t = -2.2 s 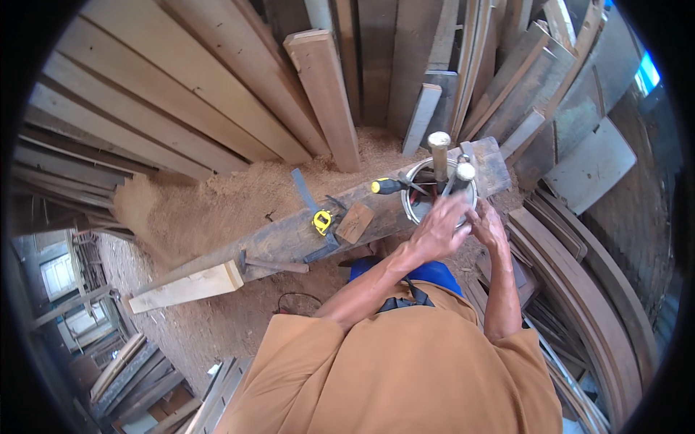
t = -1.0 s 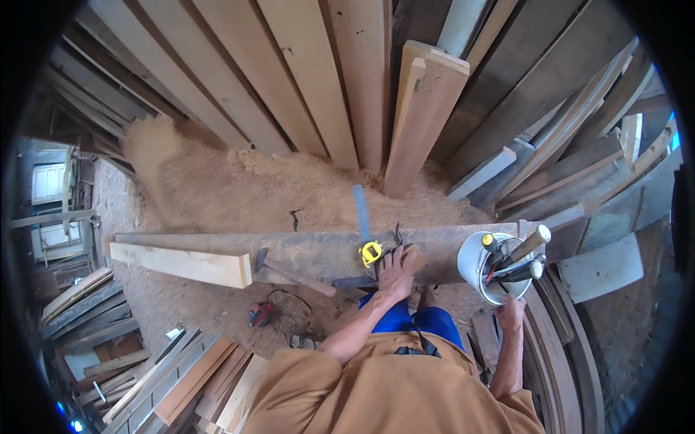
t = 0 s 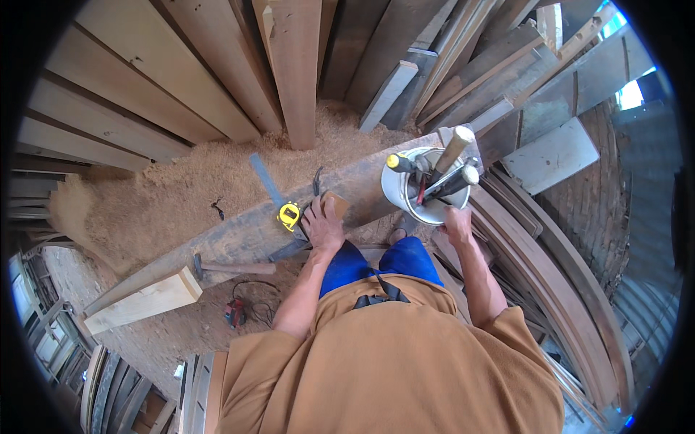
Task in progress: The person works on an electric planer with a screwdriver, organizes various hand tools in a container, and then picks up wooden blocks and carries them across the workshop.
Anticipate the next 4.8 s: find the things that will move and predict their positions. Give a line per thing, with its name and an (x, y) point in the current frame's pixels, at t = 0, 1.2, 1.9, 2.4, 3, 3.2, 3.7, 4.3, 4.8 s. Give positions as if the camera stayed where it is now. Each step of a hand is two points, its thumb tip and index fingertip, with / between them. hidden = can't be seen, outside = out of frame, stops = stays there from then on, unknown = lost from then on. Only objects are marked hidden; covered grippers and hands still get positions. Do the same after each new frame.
white tool bucket: (426, 187) (416, 190) (415, 177) (430, 189) (430, 189) (428, 187) (428, 187) (431, 183) (431, 180)
hammer with light wooden handle: (451, 155) (451, 155) (451, 155) (451, 155) (451, 155) (451, 155) (451, 155) (426, 199) (424, 199)
tool with dark handle and pale round end: (457, 181) (457, 181) (457, 181) (457, 181) (453, 187) (447, 187) (432, 189) hidden hidden
long metal wrench: (447, 177) (447, 177) (447, 177) (447, 177) (447, 177) (447, 177) (447, 177) (450, 210) (437, 213)
small brown wooden block: (335, 206) (327, 219) stops
left hand: (340, 224)/(329, 199) (355, 315)/(362, 298) (381, 291)/(385, 284) (372, 255)/(364, 250) (437, 235)/(423, 223) (442, 227)/(427, 209) (432, 225)/(411, 209) (445, 212)/(419, 195) (436, 203)/(414, 197)
right hand: (446, 207)/(442, 207) (440, 179)/(435, 186) (447, 171)/(440, 175) (454, 199)/(451, 193) (461, 193)/(450, 176) (447, 228)/(437, 211) (470, 169)/(468, 143) (454, 217)/(428, 193) (452, 218)/(426, 196)

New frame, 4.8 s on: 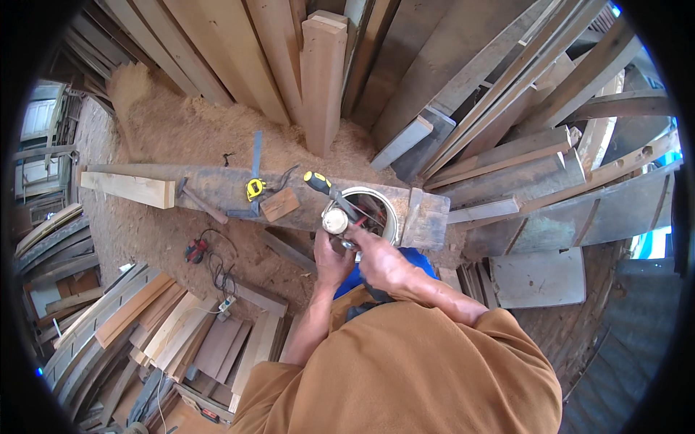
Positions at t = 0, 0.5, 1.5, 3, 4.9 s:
hammer with light wooden handle: (338, 222) (390, 252) stops
tool with dark handle and pale round end: hidden (348, 252) (339, 245) hidden (336, 222)
long metal wrench: (350, 245) (357, 248) hidden hidden (379, 214)
thin black metal tool: hidden hidden hidden (371, 175) (421, 202)
left hand: (357, 238)/(340, 221) (355, 251)/(359, 239) (351, 243)/(334, 231) (369, 264)/(343, 231) (370, 251)/(379, 247)
right hand: (362, 258)/(353, 228) (369, 217)/(357, 195) (357, 219)/(354, 212) (367, 204)/(361, 194) (418, 200)/(409, 204)

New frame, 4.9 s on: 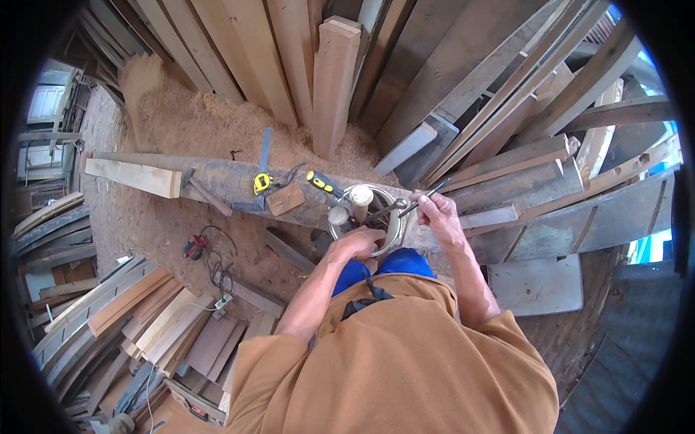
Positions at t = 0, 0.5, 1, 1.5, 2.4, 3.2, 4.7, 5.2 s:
hammer with light wooden handle: (361, 203) (361, 203) (361, 203) (374, 199) (385, 234) (392, 197) stops
tool with dark handle and pale round end: (340, 218) (340, 218) (341, 217) (349, 214) hidden (343, 233) (358, 205) (361, 205)
long metal wrench: (387, 209) (387, 209) (387, 209) (347, 191) (339, 204) (341, 196) (359, 187) (361, 184)
red-handled pliers: (356, 218) (356, 218) (356, 218) (356, 218) (356, 218) hidden (394, 188) (383, 183)
thin black metal tool: (424, 199) (427, 198) (396, 195) (384, 188) (376, 194) hidden (420, 196) (412, 198)
left hand: (371, 248)/(380, 245) (372, 240)/(372, 229) (337, 211)/(335, 190) (340, 201)/(341, 177) (346, 210)/(346, 194) (356, 201)/(344, 180) (361, 203)/(349, 184) (355, 189)/(343, 163)
right hand: (420, 197)/(412, 201) (426, 193)/(422, 194) (396, 206)/(399, 204) (386, 197)/(382, 185) (381, 209)/(373, 206) (366, 224)/(362, 218) (397, 204)/(398, 200) (385, 208)/(388, 204)

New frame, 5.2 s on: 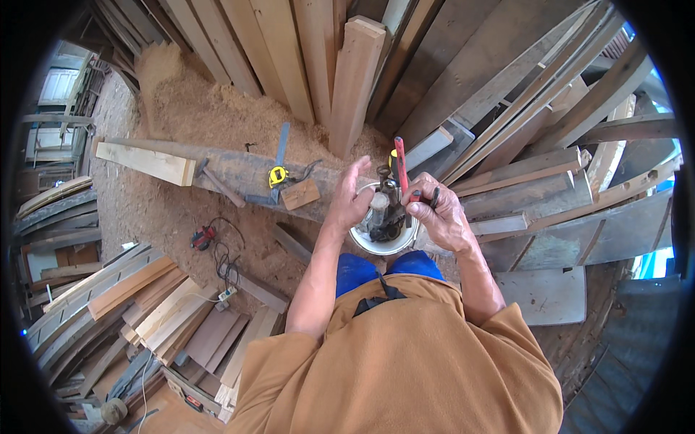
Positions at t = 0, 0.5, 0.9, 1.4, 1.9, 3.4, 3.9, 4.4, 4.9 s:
red-handled pliers: (406, 182) (405, 205) (410, 226) (431, 226) (425, 226) (411, 216) stops
thin black metal tool: (433, 199) (422, 189) (428, 218) (455, 221) (439, 219) (421, 211) (427, 210) (444, 208) (445, 211)
left hand: (375, 188)/(364, 161) (399, 195)/(410, 183) (378, 216)/(378, 214) (399, 231)/(397, 233) (403, 229)/(403, 230) (357, 207)/(355, 204) (357, 203)/(356, 193) (315, 209)/(302, 188) (312, 206)/(301, 189)
right hand: (407, 206)/(409, 204) (406, 201)/(417, 179) (418, 232)/(419, 218) (448, 236)/(450, 219) (433, 237)/(436, 217) (424, 223)/(426, 210) (428, 220)/(430, 208) (442, 219)/(445, 208) (444, 223)/(446, 212)

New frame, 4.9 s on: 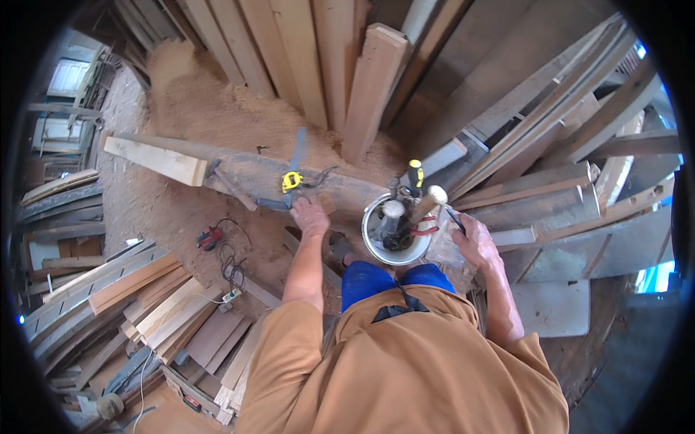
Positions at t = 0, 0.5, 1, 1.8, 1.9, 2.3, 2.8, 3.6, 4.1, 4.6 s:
hammer with light wooden handle: (427, 205) (427, 205) (427, 205) (427, 205) (427, 205) (425, 207) (433, 196) (431, 197) (423, 203) (413, 209)
tool with dark handle and pale round end: (392, 215) (392, 215) (392, 215) (392, 215) (392, 215) (390, 212) (380, 235) (373, 242) (371, 239) (385, 203)
thin black metal tool: (456, 221) (458, 209) (451, 209) (447, 202) (449, 195) (437, 182) (406, 190) (393, 204) (406, 191) (422, 189)
small brown wooden block: (319, 205) (343, 243) (400, 245) (402, 244) (404, 244) (399, 250) stops
left hand: (320, 213)/(309, 196) (339, 247)/(345, 224) (399, 255)/(392, 238) (389, 255)/(395, 240) (389, 251)/(393, 233) (386, 217)/(375, 202) (388, 236)/(378, 219) (380, 250)/(369, 230) (378, 247)/(368, 227) (391, 193)/(383, 170)
right hand: (455, 233)/(457, 222) (455, 222)/(454, 211) (448, 221)/(448, 211) (446, 215)/(447, 206) (446, 209)/(447, 198) (437, 187)/(438, 187) (406, 202)/(411, 195) (393, 216)/(397, 202) (408, 201)/(416, 196) (417, 200)/(428, 195)

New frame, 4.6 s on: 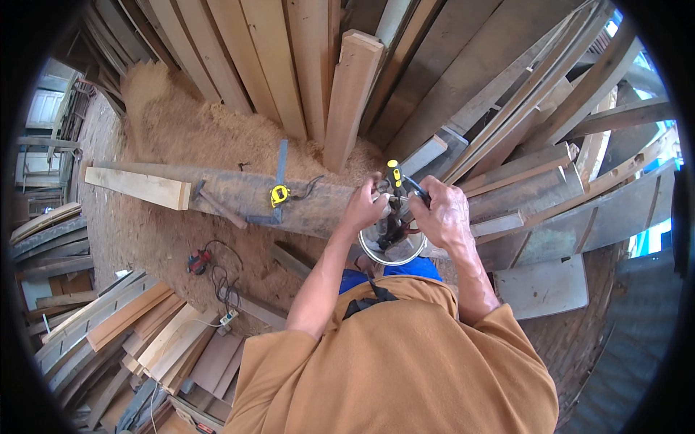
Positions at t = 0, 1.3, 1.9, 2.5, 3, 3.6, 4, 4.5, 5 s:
hammer with light wooden handle: (413, 208) (421, 200) (419, 199) (411, 200) (417, 199) (423, 218) (421, 220) (429, 205) (429, 205)
tool with dark handle and pale round end: (381, 206) (382, 216) (380, 218) (374, 216) (379, 207) (378, 210) (377, 212) (376, 215) (373, 239)
thin black metal tool: (418, 189) (438, 182) (437, 187) (432, 211) (442, 198) (440, 198) (438, 203) (462, 187) (429, 227)
left hand: (385, 196)/(375, 175) (379, 202)/(368, 194) (377, 213)/(369, 200) (379, 225)/(372, 203) (387, 203)/(375, 171) (398, 202)/(402, 182) (395, 203)/(397, 172) (377, 225)/(367, 206) (377, 248)/(371, 226)
right hand: (415, 199)/(424, 194) (436, 195)/(442, 189) (428, 202)/(435, 187) (426, 224)/(433, 204) (432, 208)/(435, 201) (432, 215)/(430, 201) (431, 220)/(429, 207) (452, 194)/(455, 187) (425, 234)/(428, 234)

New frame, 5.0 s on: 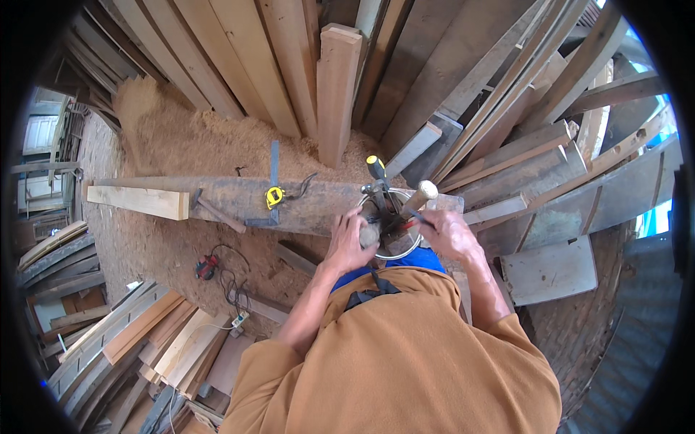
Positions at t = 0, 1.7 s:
tool with dark handle and pale round end: (369, 234) (384, 210)
thin black metal tool: (422, 219) (403, 217)
left hand: (373, 243)/(365, 221) (361, 223)/(364, 203)
right hand: (419, 227)/(423, 227) (413, 229)/(406, 218)

